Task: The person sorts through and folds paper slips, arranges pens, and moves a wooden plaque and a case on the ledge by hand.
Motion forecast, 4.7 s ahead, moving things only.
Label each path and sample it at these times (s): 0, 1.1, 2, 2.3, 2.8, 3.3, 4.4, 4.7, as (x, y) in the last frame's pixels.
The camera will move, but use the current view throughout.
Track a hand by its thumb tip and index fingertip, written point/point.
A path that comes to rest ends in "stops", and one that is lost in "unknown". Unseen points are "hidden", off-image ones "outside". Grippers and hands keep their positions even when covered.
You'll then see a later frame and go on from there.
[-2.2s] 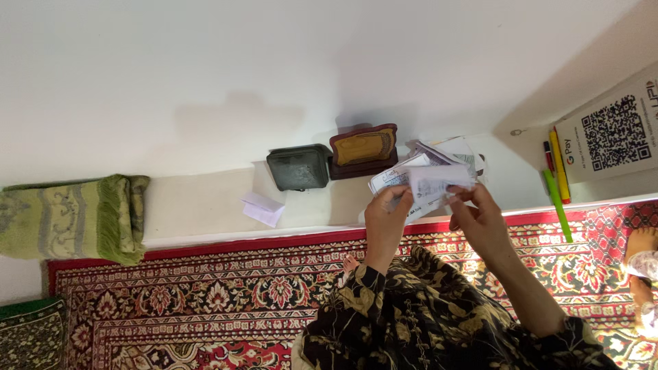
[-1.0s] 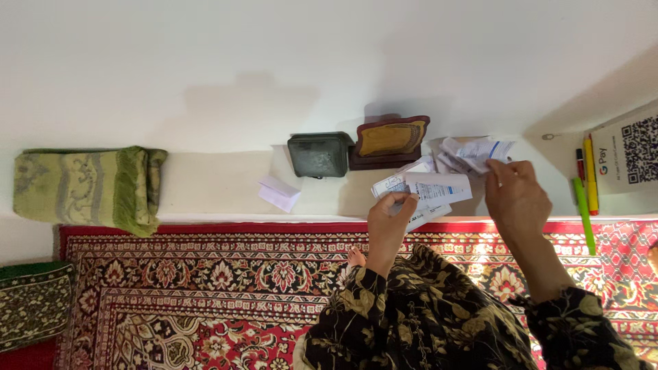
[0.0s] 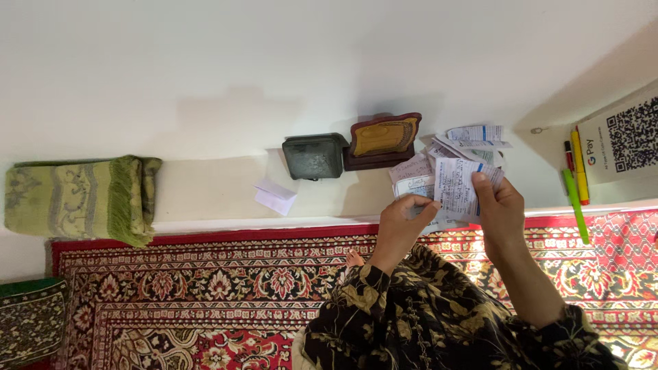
stack of printed paper slips: (419, 195) (412, 182) (412, 183) (412, 184) (412, 185) (408, 182) (409, 178) (419, 185)
printed slip with blue stripe: (463, 188) (464, 189) (454, 192) (450, 192) (440, 185) (439, 185) (440, 183) (485, 172)
white-backed paper slip: hidden hidden hidden hidden hidden (468, 172) (510, 145) (510, 145)
left hand: (436, 206)/(434, 209) (428, 197)/(431, 193) (436, 201)/(435, 194) (435, 200)/(436, 195) (434, 201)/(434, 196) (426, 195)/(425, 194) (426, 193)/(424, 192) (422, 194)/(427, 180)
right hand: (480, 174)/(467, 175) (473, 190)/(478, 194) (476, 191)/(481, 186) (474, 191)/(483, 186) (427, 213)/(445, 174) (480, 179)/(495, 164) (457, 178)/(477, 148) (489, 172)/(489, 172)

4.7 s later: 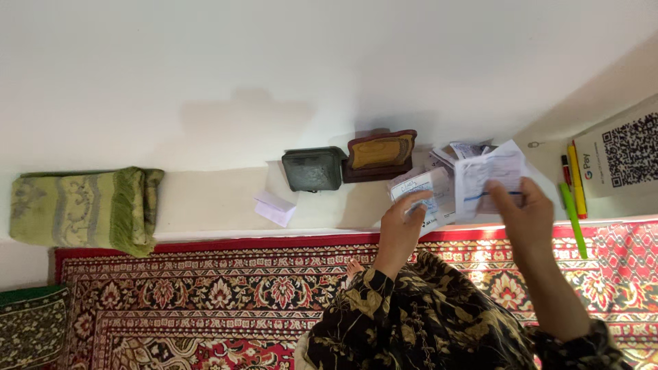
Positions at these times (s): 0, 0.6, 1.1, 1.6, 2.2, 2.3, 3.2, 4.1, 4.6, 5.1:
stack of printed paper slips: (422, 197) (440, 214) (443, 214) (443, 216) (446, 217) (445, 217) (438, 212) (444, 213) (433, 205) (420, 199)
printed slip with blue stripe: (487, 185) (462, 205) (455, 202) (455, 204) (449, 209) (449, 209) (439, 211) (446, 213) (433, 205) (420, 199)
left hand: (425, 206)/(430, 192) (444, 211)/(438, 178) (450, 211)/(439, 183) (449, 211)/(439, 184) (440, 207)/(418, 172) (439, 208)/(417, 173) (418, 200)/(392, 174) (423, 207)/(437, 193) (427, 206)/(421, 179) (419, 203)/(411, 177)
right hand: (491, 185)/(491, 185) (467, 205)/(485, 193) (461, 209)/(481, 196) (459, 211)/(477, 196) (461, 206)/(477, 196) (462, 207)/(480, 197) (454, 215)/(448, 218) (459, 216)/(452, 217) (493, 180)/(507, 162) (510, 165)/(522, 164)

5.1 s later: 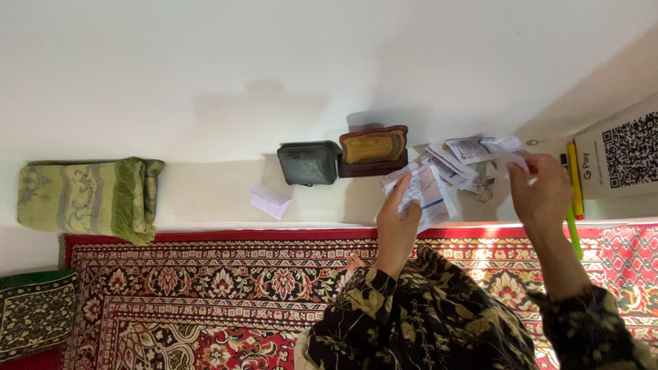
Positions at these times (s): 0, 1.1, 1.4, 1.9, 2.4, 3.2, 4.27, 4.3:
stack of printed paper slips: (418, 196) (423, 196) (425, 196) (434, 197) (434, 196) (436, 209) (405, 194) (405, 194)
white-backed paper slip: (508, 154) (447, 181) (453, 183) (447, 182) (443, 184) (437, 204) (408, 192) (408, 192)
left hand: (417, 200)/(409, 174) (436, 209)/(428, 172) (440, 210)/(428, 172) (434, 198)/(429, 166) (432, 199)/(425, 167) (427, 196)/(404, 168) (403, 198)/(406, 180) (403, 198)/(406, 180)
right hand: (510, 162)/(523, 161) (441, 207)/(450, 196) (446, 205)/(455, 198) (447, 203)/(451, 187) (442, 212)/(446, 185) (447, 206)/(445, 202) (479, 189)/(474, 173) (478, 191)/(472, 173)

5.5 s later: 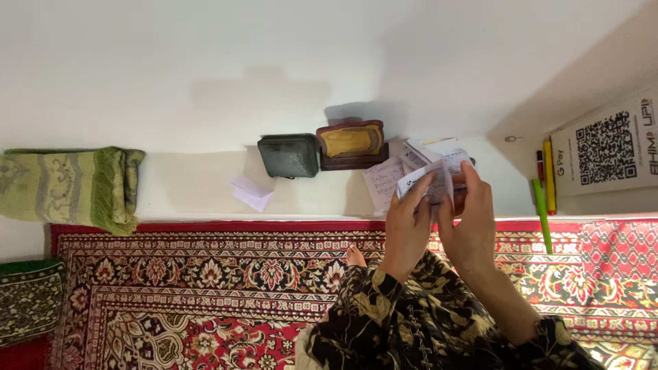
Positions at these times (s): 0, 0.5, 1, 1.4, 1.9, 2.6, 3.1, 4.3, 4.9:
stack of printed paper slips: (416, 187) (411, 179) (413, 175) (420, 184) (425, 187) (436, 194) (469, 192) (452, 202) (435, 191)
handwritten slip with blue stripe: (447, 177) (438, 170) (431, 171) (427, 184) (425, 188) (437, 193) (469, 193) (451, 203) (434, 191)
left hand: (426, 200)/(432, 173) (424, 191)/(427, 163) (414, 185)/(428, 185) (403, 182)/(421, 190) (398, 181)/(405, 157) (402, 178)/(408, 170) (434, 185)/(426, 172) (444, 181)/(450, 184) (419, 169)/(430, 171)
right hand: (445, 200)/(465, 166) (428, 201)/(438, 171) (422, 210)/(434, 166) (429, 212)/(444, 170) (432, 205)/(453, 164) (458, 197)/(475, 170) (492, 181)/(482, 175) (456, 200)/(451, 197) (445, 201)/(440, 215)

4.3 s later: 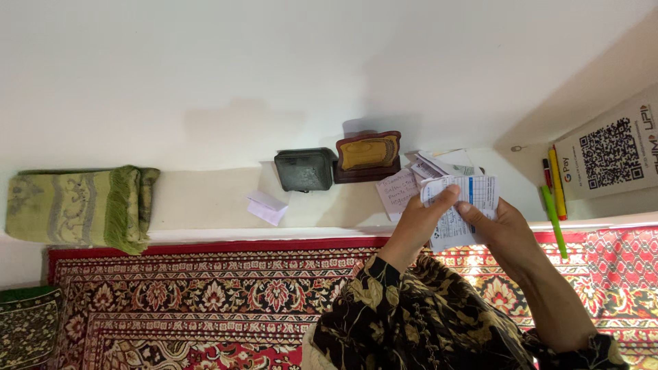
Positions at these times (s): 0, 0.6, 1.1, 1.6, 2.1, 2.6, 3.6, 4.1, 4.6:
stack of printed paper slips: (460, 211) (443, 200) (445, 195) (392, 197) (402, 207) (407, 210) (404, 214) (403, 216) (409, 214)
handwritten slip with blue stripe: (460, 211) (443, 200) (445, 195) (392, 197) (402, 207) (407, 210) (404, 214) (403, 216) (409, 214)
bundle of folded paper slips: (430, 166) (430, 166) (430, 166) (430, 166) (430, 166) (437, 161) (436, 153) (433, 154) (444, 156)
left hand: (451, 190)/(456, 194) (427, 179)/(436, 181) (426, 199)/(436, 177) (381, 198)/(381, 176) (394, 208)/(396, 186) (398, 211)/(402, 190) (396, 214)/(399, 194) (395, 215)/(399, 195) (401, 214)/(404, 192)
right hand: (464, 209)/(458, 206) (452, 210)/(448, 224) (454, 205)/(445, 219) (431, 224)/(424, 235) (449, 184)/(451, 179) (464, 170)/(469, 161) (448, 156)/(451, 153) (444, 158)/(447, 150) (460, 164)/(465, 162)

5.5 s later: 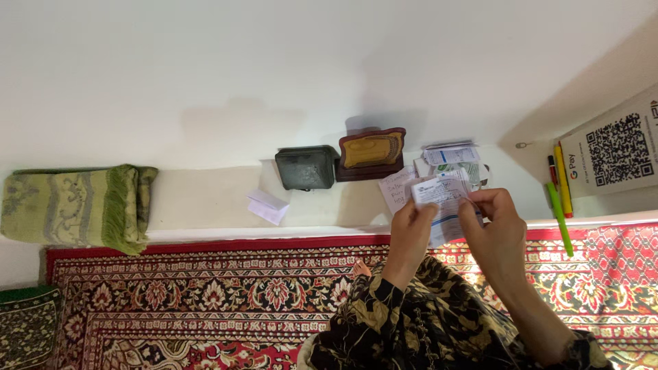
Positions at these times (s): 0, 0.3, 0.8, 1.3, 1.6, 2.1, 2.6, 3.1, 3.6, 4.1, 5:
stack of printed paper slips: (440, 216) (444, 213) (441, 210) (442, 210) (443, 211) (434, 214) (433, 217) (427, 209) (420, 212) (430, 216) (435, 217)
creased slip with blue stripe: (443, 199) (446, 206) (441, 205) (442, 207) (443, 208) (434, 213) (433, 216) (427, 209) (420, 212) (428, 216) hidden
printed slip with blue stripe: hidden hidden hidden hidden hidden hidden hidden hidden (438, 158) (447, 196) (441, 205)
left hand: (433, 204)/(441, 199) (429, 196)/(440, 207) (420, 195)/(419, 169) (419, 194)/(404, 166) (419, 197)/(408, 172) (405, 197)/(397, 172) (429, 212)/(441, 203) (423, 203)/(422, 184) (414, 207)/(415, 189) (416, 196)/(430, 192) (430, 203)/(437, 204)
right hand: (463, 202)/(475, 197) (467, 200)/(471, 199) (461, 203)/(464, 205) (464, 202)/(467, 206) (465, 203)/(467, 206) (457, 205)/(450, 207) (455, 207)/(447, 210) (475, 169)/(474, 168) (454, 150)/(458, 150) (463, 190)/(470, 195) (467, 198)/(460, 196)

